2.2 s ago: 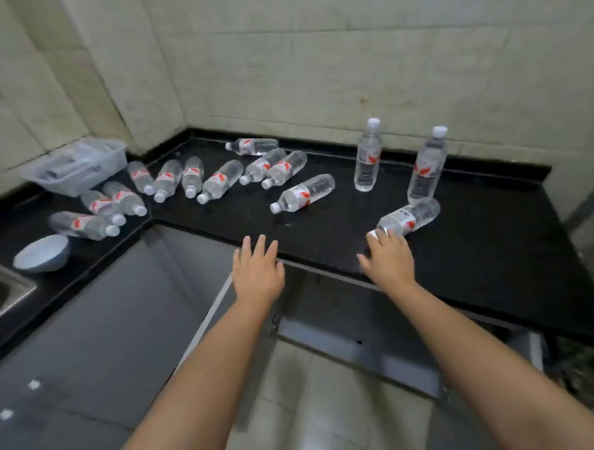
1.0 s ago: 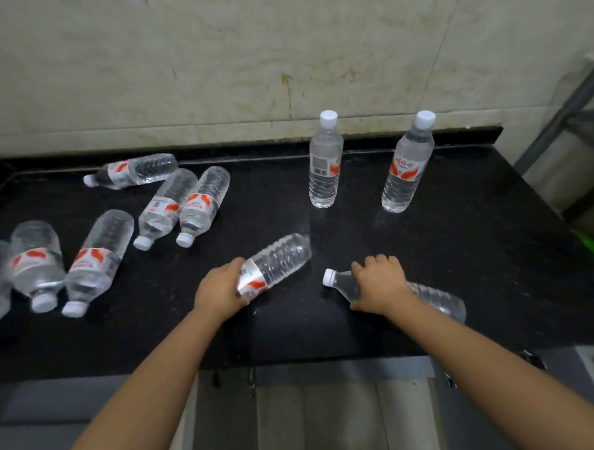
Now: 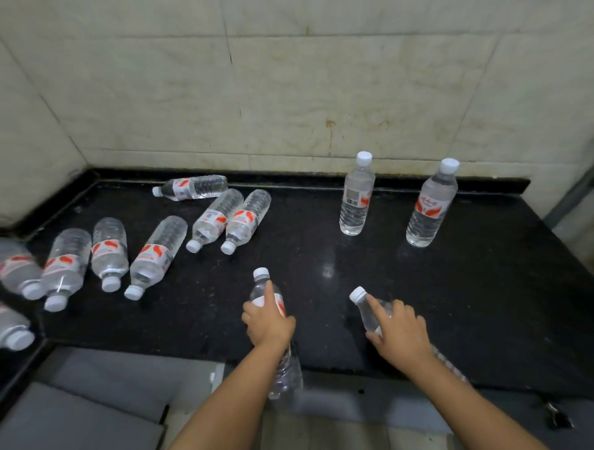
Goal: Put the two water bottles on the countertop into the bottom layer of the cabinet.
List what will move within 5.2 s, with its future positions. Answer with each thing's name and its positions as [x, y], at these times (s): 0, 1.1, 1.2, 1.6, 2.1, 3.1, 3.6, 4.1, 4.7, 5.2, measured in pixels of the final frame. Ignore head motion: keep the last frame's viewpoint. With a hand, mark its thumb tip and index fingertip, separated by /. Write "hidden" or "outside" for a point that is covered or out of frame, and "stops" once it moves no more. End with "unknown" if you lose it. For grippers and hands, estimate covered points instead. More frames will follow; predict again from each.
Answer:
clear water bottle with red label: [276, 336] outside [314, 448] [302, 409] [299, 410] [280, 380] [278, 383] [276, 389] [281, 393] [281, 391]
clear water bottle with red label: [404, 336] outside outside [332, 411] [330, 407] [296, 378] [295, 378] [293, 386] [295, 388] [302, 382]
left hand: [288, 316]/[265, 279] outside/[307, 425] [322, 447]/[306, 418] [308, 409]/[289, 390] [305, 400]/[284, 391] [275, 367]/[272, 358] [277, 366]/[268, 359] [274, 372]/[268, 362] [278, 377]/[275, 372] [277, 376]/[274, 372]
right hand: [365, 325]/[366, 288] outside/[361, 440] outside/[352, 429] [324, 409]/[337, 392] [321, 397]/[335, 383] [296, 366]/[296, 351] [290, 365]/[295, 355] [291, 371]/[285, 357] [289, 371]/[290, 364] [310, 377]/[313, 367]

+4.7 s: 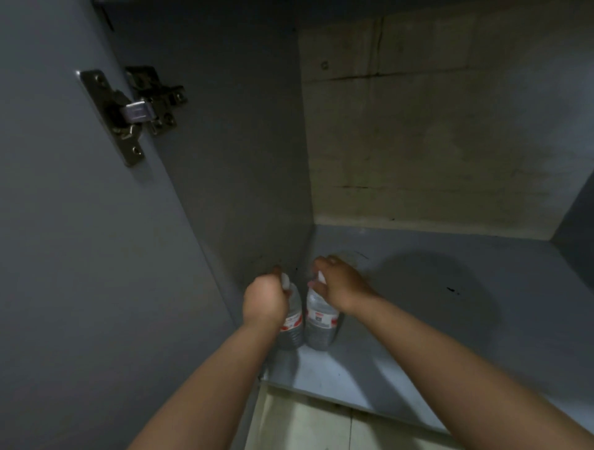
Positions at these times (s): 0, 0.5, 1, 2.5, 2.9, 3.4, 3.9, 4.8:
clear water bottle with red label: [291, 317] [292, 316] [292, 313] [290, 289] [284, 283] stops
clear water bottle with red label: [322, 315] [337, 313] [330, 315] [314, 289] [316, 274] stops
left hand: [287, 285]/[283, 280] [285, 285]/[280, 280] [288, 281]/[285, 269] [284, 296]/[280, 268] [288, 300]/[290, 267] unknown
right hand: [310, 279]/[313, 272] [354, 302]/[361, 291] [330, 284]/[315, 273] [320, 272]/[312, 241] [330, 349]/[340, 309] unknown

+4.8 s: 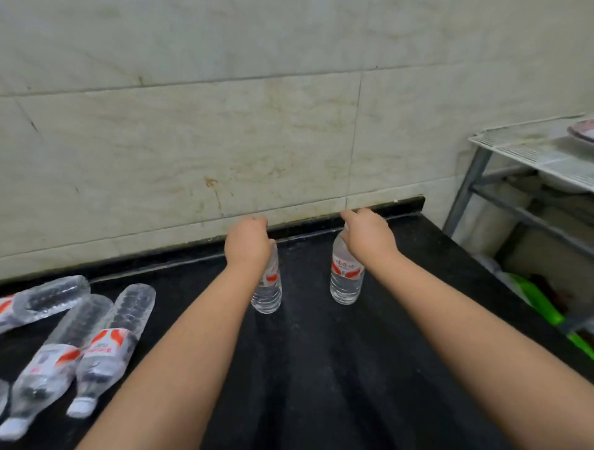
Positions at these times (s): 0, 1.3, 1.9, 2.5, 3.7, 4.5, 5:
clear water bottle with red label: [267, 276] outside outside outside outside outside outside
clear water bottle with red label: [347, 265] outside outside outside outside outside outside
left hand: [269, 235]/[259, 229] outside outside outside outside outside outside
right hand: [346, 226]/[346, 217] outside outside outside outside outside outside

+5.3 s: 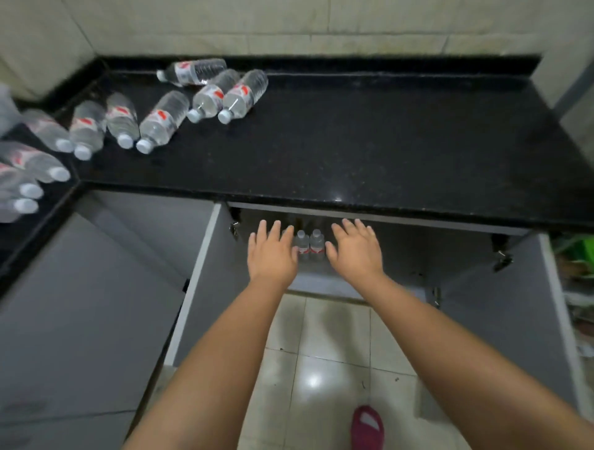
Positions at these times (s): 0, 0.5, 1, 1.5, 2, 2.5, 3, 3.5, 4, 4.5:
clear water bottle with red label: [162, 121] [162, 121] [162, 121] [159, 118] [162, 119] [156, 141] [205, 144] [260, 141] [260, 140] [256, 177]
clear water bottle with red label: [243, 96] [243, 96] [243, 96] [243, 96] [242, 100] [245, 139] [292, 147] [332, 148] [333, 149] [341, 201]
left hand: [295, 241]/[288, 218] [237, 172]/[223, 146] [135, 144]/[121, 132] [149, 147]/[145, 132] [152, 143]/[151, 137] [141, 173]/[140, 165] [177, 110]/[179, 105] [250, 84]/[246, 69] [252, 92]/[253, 75] [255, 144]/[242, 130]
right hand: [327, 240]/[335, 219] [299, 151]/[308, 120] [226, 120]/[232, 102] [205, 126]/[219, 106] [213, 120]/[223, 113] [242, 162]/[248, 157] [289, 95]/[300, 87] [309, 84]/[330, 75] [315, 95]/[327, 75] [337, 180]/[348, 161]

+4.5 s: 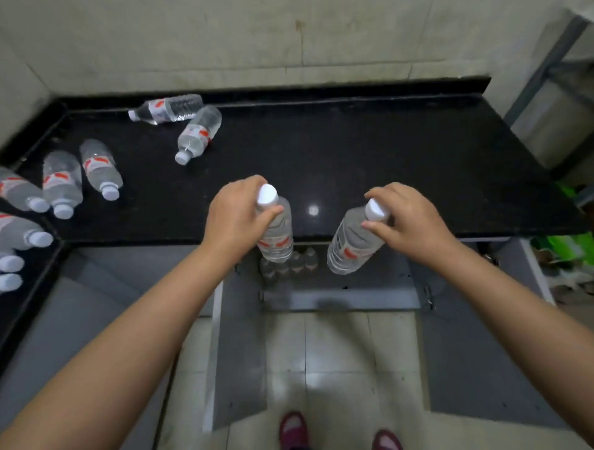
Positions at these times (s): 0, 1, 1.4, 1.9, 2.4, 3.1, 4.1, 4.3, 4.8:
clear water bottle with red label: [275, 229] [313, 318] [324, 301] [331, 269] [327, 268] [327, 263] stops
clear water bottle with red label: [356, 239] [342, 314] [345, 302] [352, 280] [349, 274] [339, 267] [340, 260] stops
left hand: [281, 205]/[264, 191] [315, 314]/[307, 308] [328, 295]/[321, 289] [333, 267]/[327, 261] [330, 260]/[324, 257] [326, 261]/[325, 244] [327, 274]/[328, 260] [322, 285]/[320, 272] [288, 312]/[279, 294]
right hand: [364, 231]/[368, 210] [344, 313]/[342, 303] [345, 290]/[346, 278] [356, 290]/[355, 279] [349, 265]/[348, 256] [341, 259]/[339, 249] [340, 272]/[339, 261] [334, 283]/[334, 274] [301, 307]/[302, 286]

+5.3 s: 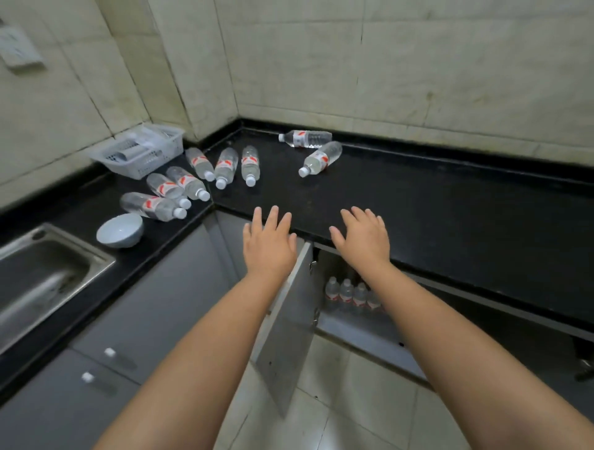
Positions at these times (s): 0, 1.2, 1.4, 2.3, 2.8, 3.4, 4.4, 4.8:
clear water bottle with red label: [250, 164] [250, 164] [249, 164] [259, 188] [306, 189] [356, 205] [389, 345] [384, 351]
clear water bottle with red label: [321, 159] [321, 159] [319, 159] [312, 195] [347, 206] [390, 230] [434, 367] [418, 369]
left hand: [291, 229]/[285, 206] [248, 182]/[243, 171] [256, 180]/[251, 168] [247, 207]/[245, 190] [292, 173]/[297, 170] [365, 179]/[365, 167] [382, 334]/[386, 336] [387, 342]/[383, 338]
right hand: [332, 227]/[344, 208] [291, 176]/[300, 168] [289, 171]/[300, 164] [297, 222]/[300, 215] [347, 160]/[356, 162] [398, 193]/[411, 181] [443, 361]/[438, 350] [425, 367]/[424, 366]

